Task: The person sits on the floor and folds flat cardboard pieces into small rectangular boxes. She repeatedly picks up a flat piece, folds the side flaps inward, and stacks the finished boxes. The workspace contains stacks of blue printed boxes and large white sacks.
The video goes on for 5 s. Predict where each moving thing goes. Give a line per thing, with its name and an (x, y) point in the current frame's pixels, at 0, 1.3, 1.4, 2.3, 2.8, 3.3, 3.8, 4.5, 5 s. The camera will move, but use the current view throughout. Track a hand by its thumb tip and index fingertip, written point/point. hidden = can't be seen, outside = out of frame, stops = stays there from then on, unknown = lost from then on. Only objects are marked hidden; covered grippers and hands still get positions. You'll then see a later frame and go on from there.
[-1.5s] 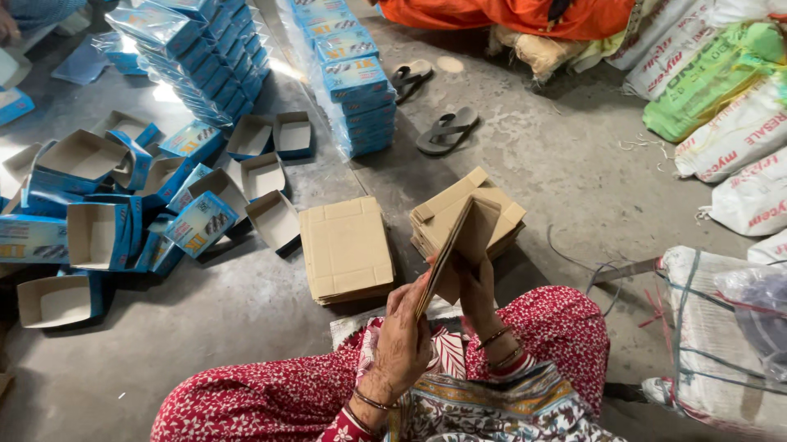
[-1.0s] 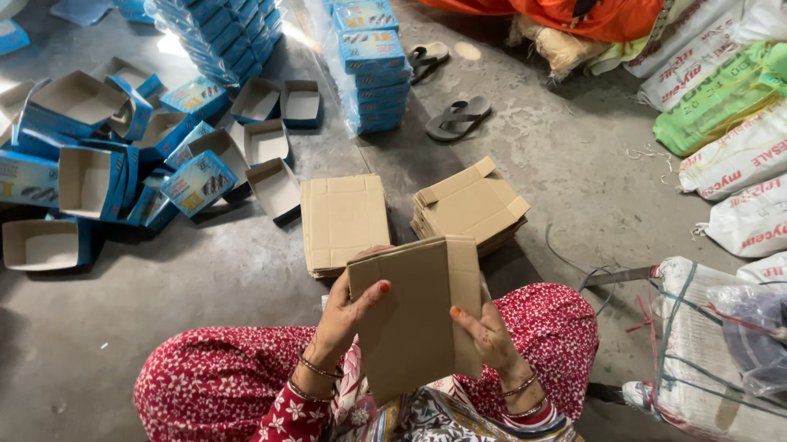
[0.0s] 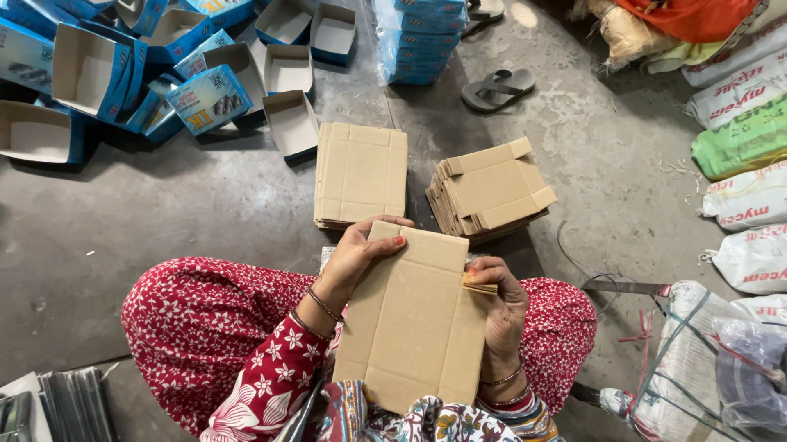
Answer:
bunch of flat brown cardboard blanks: (412, 319) (418, 240) (425, 278) (429, 307) (431, 316) (439, 255) (496, 185) (504, 185) (504, 185)
left hand: (403, 241)/(409, 226) (368, 218)/(371, 211) (387, 235)/(390, 227) (405, 244)/(408, 239) (397, 273)/(386, 274) (382, 223)/(367, 177) (365, 226)/(367, 208) (347, 195)/(330, 160) (342, 197)/(321, 158)
right hand: (474, 284)/(474, 280) (468, 283)/(457, 264) (506, 269)/(483, 245) (488, 280)/(497, 263) (484, 267)/(487, 258) (474, 251)/(497, 217) (508, 189)/(571, 192) (401, 208)/(412, 168) (388, 205)/(406, 153)

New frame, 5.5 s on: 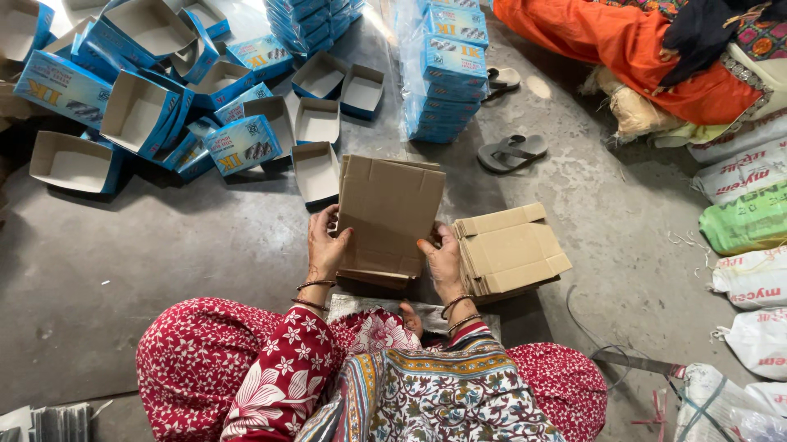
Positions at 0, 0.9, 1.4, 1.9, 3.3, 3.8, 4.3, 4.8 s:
bunch of flat brown cardboard blanks: (387, 219) (494, 264) (463, 288) (454, 362) (440, 384) (479, 278) (434, 313) (435, 371)
left hand: (356, 223)/(343, 193) (425, 299)/(438, 270) (408, 275)/(404, 244) (413, 289)/(417, 280) (402, 316)/(391, 320) (410, 294)/(403, 246) (380, 272)/(385, 260) (410, 294)/(410, 273)
right hand: (412, 233)/(421, 205) (478, 249)/(474, 233) (483, 299)/(497, 274) (508, 339)/(515, 283) (494, 322)/(508, 308) (533, 308)/(531, 287) (515, 347)/(492, 313) (501, 332)/(500, 334)

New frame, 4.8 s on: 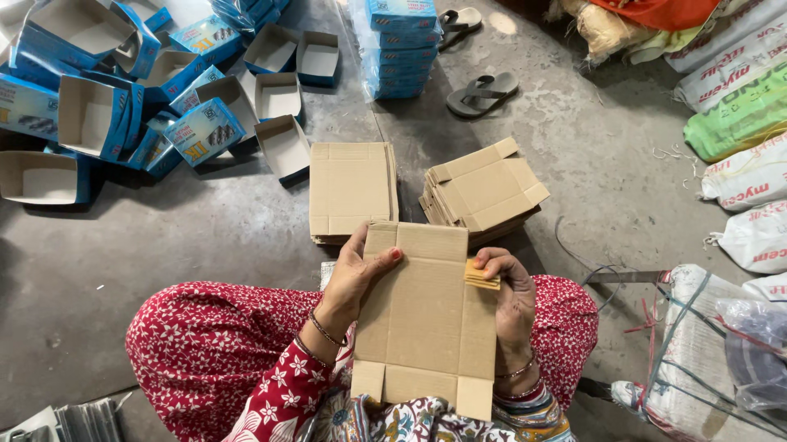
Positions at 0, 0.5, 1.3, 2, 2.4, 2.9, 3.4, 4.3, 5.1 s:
bunch of flat brown cardboard blanks: (488, 185) (488, 185) (488, 185) (499, 169) (486, 186) (491, 181) stops
bunch of flat brown cardboard blanks: (427, 316) (431, 318) (420, 314) (499, 163) (486, 182) stops
bunch of flat brown cardboard blanks: (350, 188) (350, 188) (350, 188) (350, 188) (350, 188) (350, 188) (352, 187) (360, 196) (426, 199)
left hand: (396, 251)/(394, 232) (397, 262)/(396, 252) (383, 249)/(386, 237) (348, 223)/(354, 211) (348, 224)/(349, 213) (334, 209)/(318, 181) (338, 217)/(318, 182) (343, 203)/(323, 178) (397, 257)/(386, 213)
right hand: (489, 272)/(488, 273) (480, 269)/(486, 246) (470, 263)/(470, 244) (523, 182)/(522, 177) (500, 200)/(497, 206) (410, 202)/(414, 198) (379, 202)/(402, 170) (379, 201)/(395, 182) (450, 204)/(455, 178)

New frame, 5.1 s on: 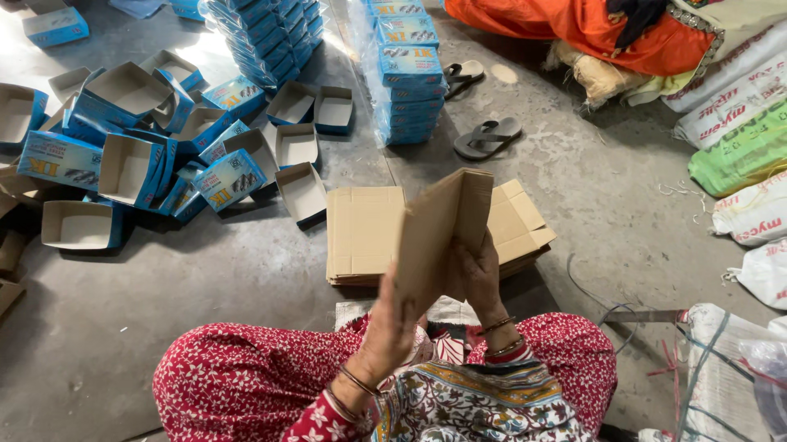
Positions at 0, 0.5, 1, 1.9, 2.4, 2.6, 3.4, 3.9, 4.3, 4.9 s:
bunch of flat brown cardboard blanks: (440, 243) (454, 259) (434, 339) (448, 379) (440, 375) (463, 297) (443, 344) (450, 363) (445, 362) (444, 364)
left hand: (411, 296)/(400, 253) (412, 300)/(385, 273) (399, 283)/(398, 269) (394, 310)/(394, 311) (387, 274)/(409, 265) (391, 277)/(404, 249) (404, 303)/(407, 298) (405, 297)/(413, 285) (411, 295)/(415, 285) (417, 297)/(422, 292)
right hand: (462, 243)/(466, 217) (472, 277)/(491, 253) (485, 313)/(483, 276) (488, 296)/(487, 277) (488, 328)/(486, 315) (521, 276)/(517, 259) (528, 316)/(507, 277) (508, 328)/(510, 294) (502, 335)/(507, 310) (505, 337)/(512, 327)

